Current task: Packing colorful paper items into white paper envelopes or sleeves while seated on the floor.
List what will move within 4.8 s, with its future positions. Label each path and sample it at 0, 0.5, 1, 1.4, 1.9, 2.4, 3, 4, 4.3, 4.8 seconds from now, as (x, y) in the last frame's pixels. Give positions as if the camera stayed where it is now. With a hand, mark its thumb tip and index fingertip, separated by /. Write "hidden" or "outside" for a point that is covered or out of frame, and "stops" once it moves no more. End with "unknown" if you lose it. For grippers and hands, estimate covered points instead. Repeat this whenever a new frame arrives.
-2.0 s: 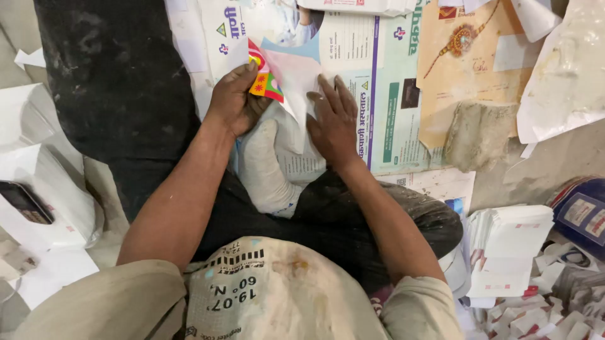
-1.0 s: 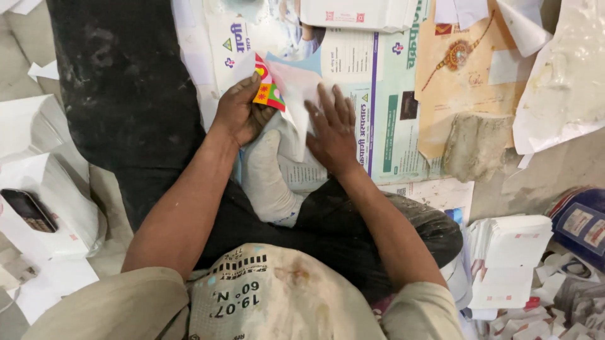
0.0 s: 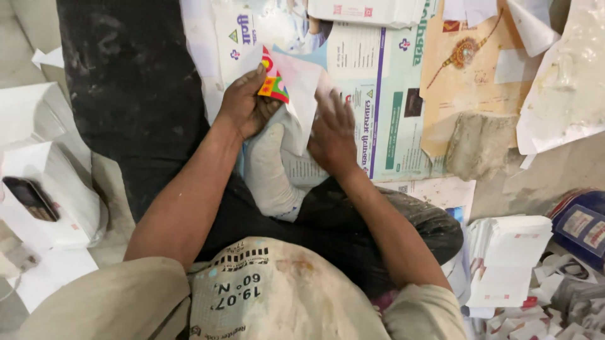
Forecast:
stack of white envelope blanks with colorful print: (288, 94) (288, 92) (293, 92) (289, 90) (290, 95) (287, 104) (305, 124) (313, 129) stops
thick stack of white envelope blanks with yellow and red print: (365, 11) (365, 11) (365, 11) (365, 11) (365, 11) (365, 11) (365, 11) outside (379, 22) (244, 179)
left hand: (257, 62)/(271, 70) (261, 68)/(273, 79) (258, 60)/(276, 66) (258, 68)/(273, 78) (246, 52)/(275, 64) (261, 59)/(284, 62) (319, 129)/(316, 92) outside (350, 28)/(360, 8) (216, 134)/(226, 117)
right hand: (311, 133)/(313, 116) (305, 124)/(314, 109) (308, 147)/(308, 141) (303, 119)/(310, 108) (298, 148)/(297, 139) (306, 127)/(310, 106) (341, 149)/(347, 137) (381, 74)/(392, 51) (355, 101)/(362, 82) (326, 169)/(299, 145)

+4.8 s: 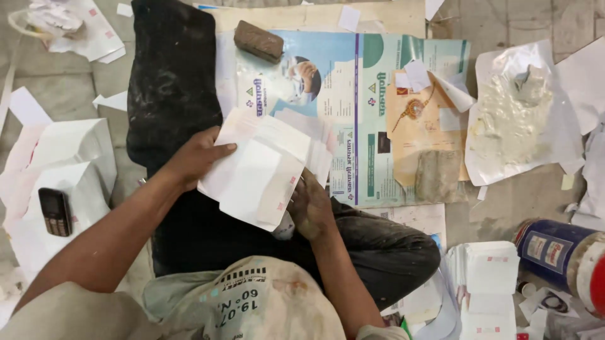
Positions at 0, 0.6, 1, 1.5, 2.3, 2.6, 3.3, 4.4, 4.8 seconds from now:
thick stack of white envelope blanks with yellow and red print: (257, 168) (251, 176) (264, 179) (266, 142) (275, 126) (271, 130) (263, 126) (268, 123) (269, 122)
left hand: (234, 147)/(240, 138) (241, 172)/(246, 165) (247, 173)/(251, 163) (269, 104)/(285, 104) (263, 109)/(281, 107) (242, 127)/(263, 127) (267, 126)/(269, 122) (270, 124)/(274, 120) (269, 123)/(274, 120)
right hand: (318, 174)/(295, 161) (295, 183)/(297, 174) (298, 174)/(307, 172) (284, 178)/(282, 184) (315, 193)/(316, 192) (312, 137)/(313, 131) (314, 156)/(323, 150) (307, 157)/(314, 154) (316, 153)/(324, 148)

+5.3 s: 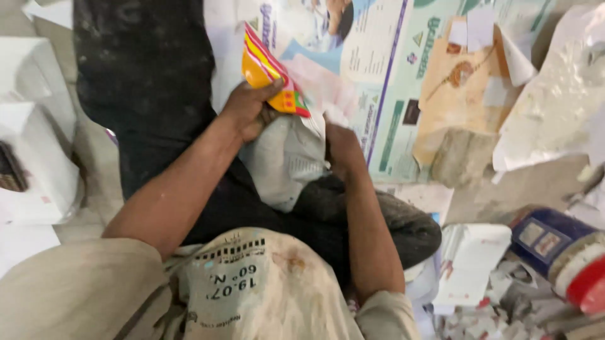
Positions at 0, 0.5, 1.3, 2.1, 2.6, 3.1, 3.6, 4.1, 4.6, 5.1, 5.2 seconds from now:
left hand: (278, 81)/(283, 77) (270, 82)/(277, 78) (267, 77)/(279, 73) (270, 80)/(277, 78) (264, 78)/(273, 78) (263, 77)/(272, 78) (266, 81)/(275, 83) (264, 75)/(273, 80) (263, 67)/(274, 70) (264, 71)/(278, 78) (263, 65)/(277, 71)
right hand: (320, 133)/(320, 135) (321, 118)/(316, 111) (332, 114)/(336, 111) (321, 119)/(317, 135) (324, 110)/(329, 109) (319, 112)/(310, 127) (307, 125)/(314, 124) (317, 124)/(321, 116) (310, 150)/(308, 140) (323, 115)/(321, 96) (312, 146)/(311, 135)

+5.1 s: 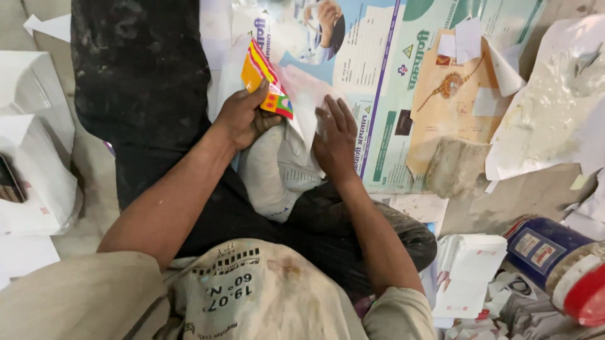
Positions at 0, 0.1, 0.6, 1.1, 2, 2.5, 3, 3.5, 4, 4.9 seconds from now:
thick stack of white envelope blanks with yellow and red print: (279, 94) (278, 92) (277, 94) (280, 92) (281, 93) (280, 87) (280, 90) (280, 84) (262, 92) (282, 93)
left hand: (266, 87)/(279, 93) (264, 82)/(277, 87) (263, 84)/(276, 94) (259, 79)/(275, 88) (261, 78)/(278, 89) (262, 77)/(281, 93) (256, 75)/(276, 90) (254, 67)/(278, 83) (245, 63)/(263, 82) (268, 64)/(274, 66)
right hand: (321, 129)/(320, 111) (310, 159)/(309, 148) (311, 135)/(315, 116) (311, 160)/(310, 156) (305, 167)/(305, 159) (303, 125)/(313, 107) (306, 148)/(308, 139) (302, 147)/(299, 127) (309, 89)/(297, 100) (302, 158)/(304, 148)

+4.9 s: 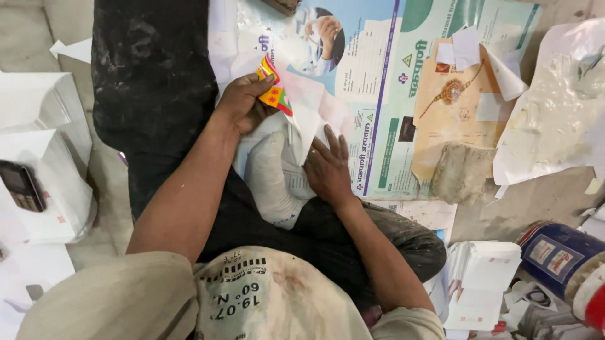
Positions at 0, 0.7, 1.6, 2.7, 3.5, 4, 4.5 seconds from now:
right hand: (307, 163)/(308, 153) (304, 164)/(305, 160) (305, 153)/(306, 143) (305, 148)/(310, 130) (307, 128)/(310, 124) (307, 134)/(306, 125) (306, 138)/(307, 119)

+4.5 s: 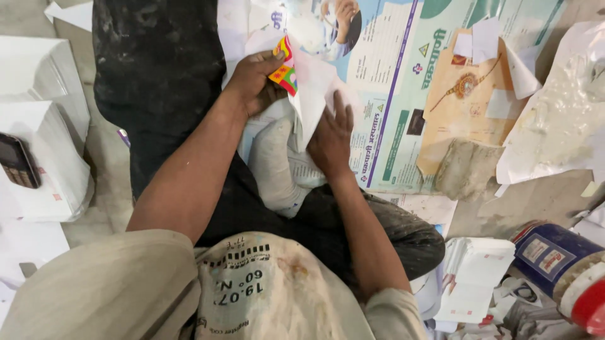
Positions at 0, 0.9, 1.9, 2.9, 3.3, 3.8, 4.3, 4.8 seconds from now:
left hand: (281, 55)/(292, 60) (280, 56)/(292, 62) (283, 65)/(291, 69) (286, 58)/(292, 61) (272, 48)/(285, 54) (274, 53)/(289, 62) (271, 44)/(283, 53) (271, 45)/(285, 57)
right hand: (313, 124)/(316, 104) (314, 116)/(319, 110) (311, 97)/(322, 99) (335, 91)/(322, 94) (301, 145)/(301, 140) (307, 105)/(317, 92) (304, 113)/(313, 87) (299, 130)/(305, 113)

